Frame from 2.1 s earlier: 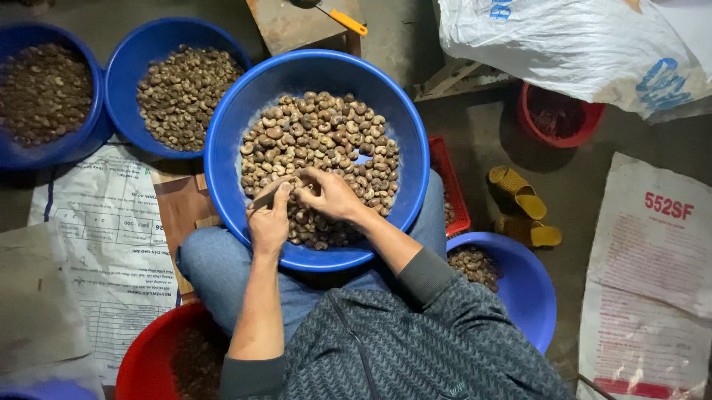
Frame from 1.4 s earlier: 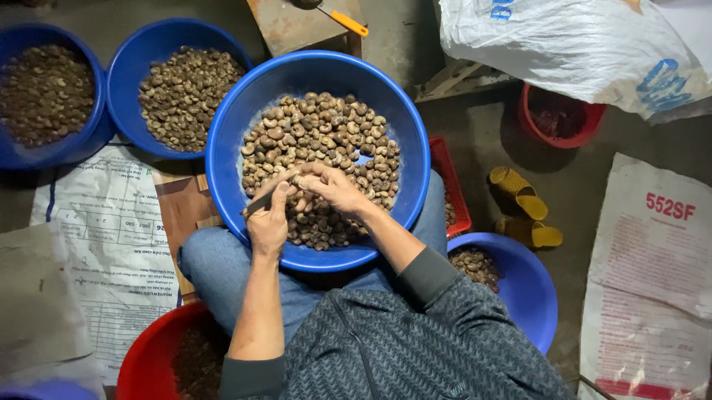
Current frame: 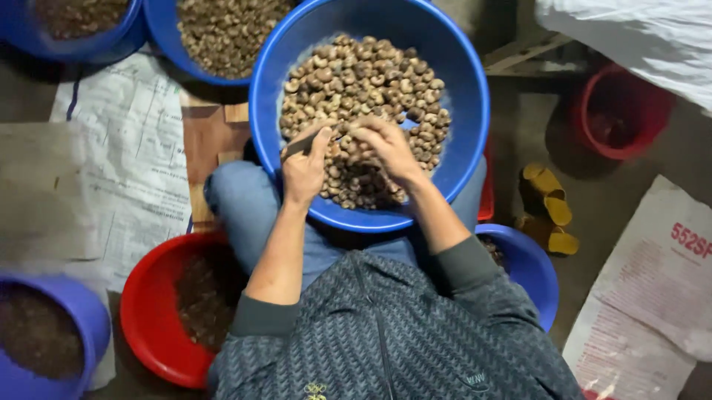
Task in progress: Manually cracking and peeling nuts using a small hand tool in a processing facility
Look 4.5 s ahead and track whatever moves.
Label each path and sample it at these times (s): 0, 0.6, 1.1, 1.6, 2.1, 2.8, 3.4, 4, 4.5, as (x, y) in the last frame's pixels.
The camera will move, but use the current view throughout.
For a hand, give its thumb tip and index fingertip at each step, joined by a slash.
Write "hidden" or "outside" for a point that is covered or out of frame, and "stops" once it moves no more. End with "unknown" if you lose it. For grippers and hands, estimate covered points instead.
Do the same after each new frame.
cashew nut: hidden hidden hidden hidden (352, 137) (348, 137) (347, 140) (341, 144) (338, 147)
left hand: (331, 131)/(332, 128) (326, 130)/(332, 125) (332, 134)/(336, 127) (330, 136)/(334, 129) (341, 136)/(344, 128) (340, 139)/(345, 135) (342, 141)/(347, 135) (337, 140)/(342, 136) (334, 140)/(340, 138)
right hand: (357, 131)/(351, 129) (499, 234)/(505, 239) (510, 164)/(514, 151) (372, 149)/(369, 133) (356, 142)/(355, 121) (353, 143)/(346, 126) (350, 144)/(342, 129) (347, 153)/(340, 133) (341, 155)/(343, 135)

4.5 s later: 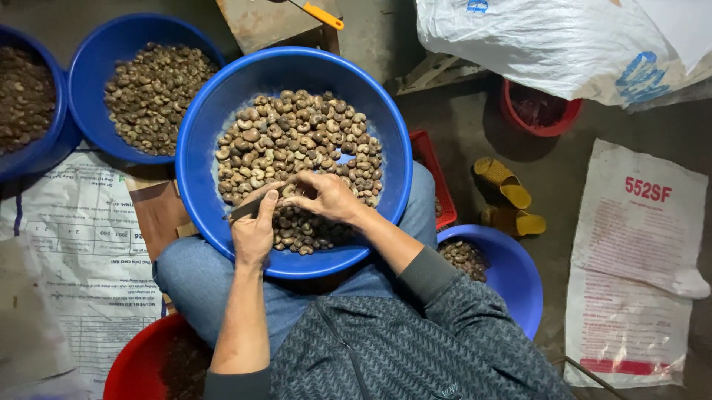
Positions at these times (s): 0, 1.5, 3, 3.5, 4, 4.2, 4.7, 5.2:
small flat metal peeling knife: (247, 208) (247, 207) (216, 206) (229, 200) (243, 207) stops
left hand: (277, 193)/(283, 188) (275, 191)/(278, 185) (227, 189)/(234, 176) (246, 183)/(253, 175) (264, 187)/(273, 178) (265, 187)/(273, 178) (267, 187)/(276, 179) (272, 188)/(278, 181)
right hand: (291, 202)/(288, 182) (297, 189)/(291, 179) (302, 206)/(282, 189) (275, 220)/(269, 201) (285, 184)/(283, 172) (286, 180)/(282, 170) (286, 184)/(283, 164) (284, 189)/(279, 161)

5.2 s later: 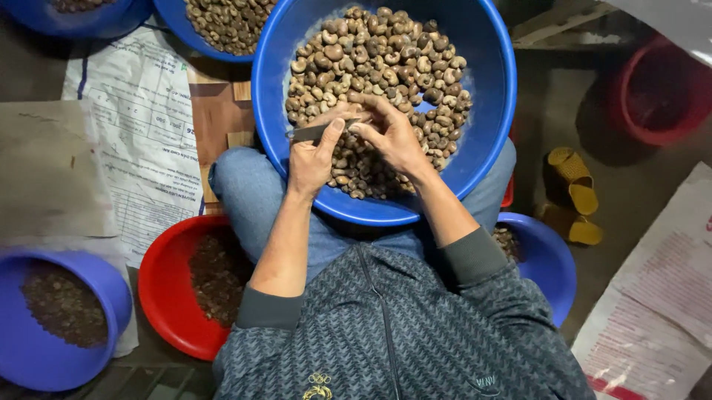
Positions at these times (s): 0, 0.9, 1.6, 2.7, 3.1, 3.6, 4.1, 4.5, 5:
small flat metal peeling knife: (313, 132) (308, 132) (307, 131) (300, 128) (309, 127) (310, 128) (306, 129) (298, 124) (304, 125)
left hand: (343, 122)/(350, 117) (339, 118)/(344, 112) (337, 117)/(346, 110) (333, 113)/(338, 107) (340, 115)/(343, 110) (343, 116)/(347, 111) (338, 113)/(345, 107) (320, 110)/(328, 106) (329, 112)/(335, 108)
right hand: (351, 127)/(353, 95) (351, 132)/(347, 103) (361, 116)/(358, 95) (351, 129)/(348, 104) (352, 137)/(353, 108) (350, 129)/(349, 101) (353, 123)/(352, 101) (356, 115)/(357, 95) (549, 170)/(567, 167)

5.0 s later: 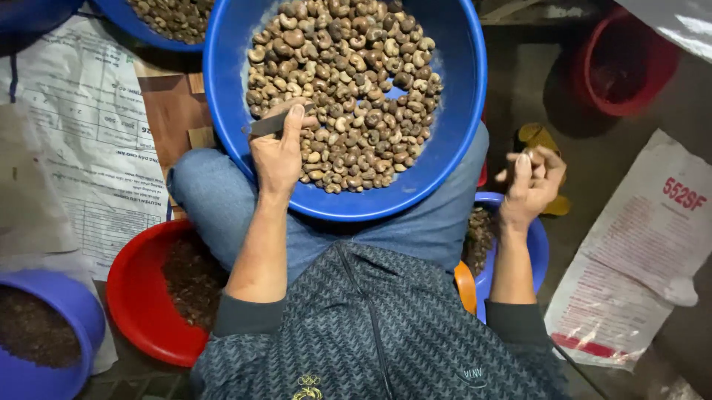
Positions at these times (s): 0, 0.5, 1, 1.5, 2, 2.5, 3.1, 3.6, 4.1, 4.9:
small flat metal peeling knife: (271, 123) (267, 123) (266, 128) (275, 128) (282, 140) (279, 133) (286, 131) (282, 134) (282, 136) (290, 135)
left hand: (298, 108)/(304, 102) (290, 107)/(297, 99) (287, 112)/(294, 106) (299, 114)/(304, 109) (313, 122)/(325, 113) (308, 116)/(318, 106) (313, 118)/(320, 109) (314, 117)/(322, 109) (313, 121)/(319, 112) (323, 117)/(328, 107)
right hand: (525, 153)/(542, 148) (498, 205)/(517, 206) (360, 128)/(355, 109) (335, 133)/(340, 114) (340, 113)/(335, 93) (332, 119)/(325, 94) (337, 121)/(331, 94) (333, 119)/(329, 94) (337, 121)/(331, 96) (342, 114)/(331, 94)

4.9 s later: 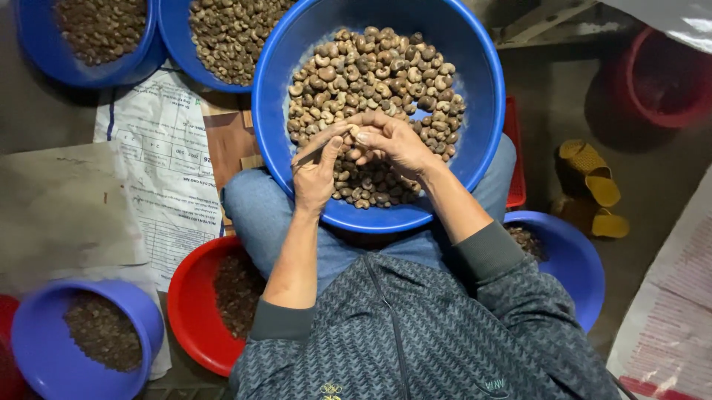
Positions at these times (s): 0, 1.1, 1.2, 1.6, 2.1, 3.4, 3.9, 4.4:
small flat metal peeling knife: (313, 154) (309, 151) (308, 151) (308, 151) (302, 154) (274, 186) (304, 135) (329, 92)
left hand: (342, 138)/(347, 129) (332, 136)/(340, 131) (332, 136)/(341, 131) (335, 138)/(343, 134) (325, 139)/(332, 133) (285, 170)/(287, 157) (330, 90)/(329, 76) (319, 59)/(306, 37)
right hand: (361, 136)/(352, 119) (358, 145)/(354, 124) (355, 146)/(352, 125) (350, 150)/(350, 125) (366, 144)/(370, 126) (371, 171)/(371, 146) unknown

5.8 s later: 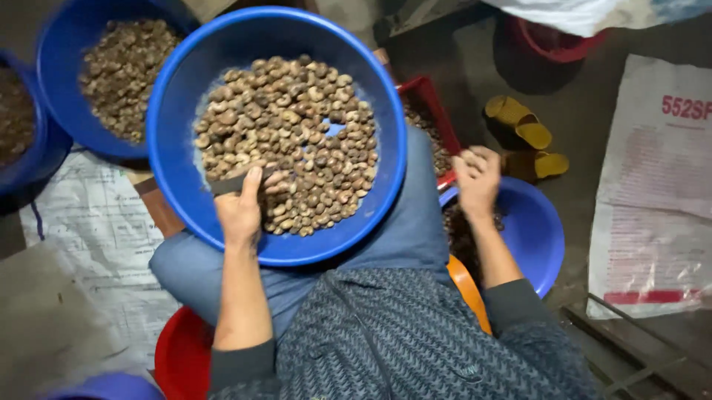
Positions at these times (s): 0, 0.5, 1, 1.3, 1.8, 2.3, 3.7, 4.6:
small flat metal peeling knife: (233, 184) (208, 189) (204, 192) (215, 190) (218, 192) (218, 195) (225, 198) (183, 197)
left hand: (269, 170)/(269, 167) (226, 173)/(233, 165) (219, 174)/(228, 168) (232, 174)/(239, 167) (246, 175)/(249, 169) (244, 177)/(248, 168) (253, 180)/(255, 173) (194, 176)/(203, 168)
right hand: (455, 164)/(473, 154) (456, 164)/(469, 154) (273, 135)/(254, 118) (280, 151)/(278, 140) (277, 164)/(278, 154) (268, 171)/(268, 155) (333, 157)/(323, 155) (445, 150)/(450, 140)

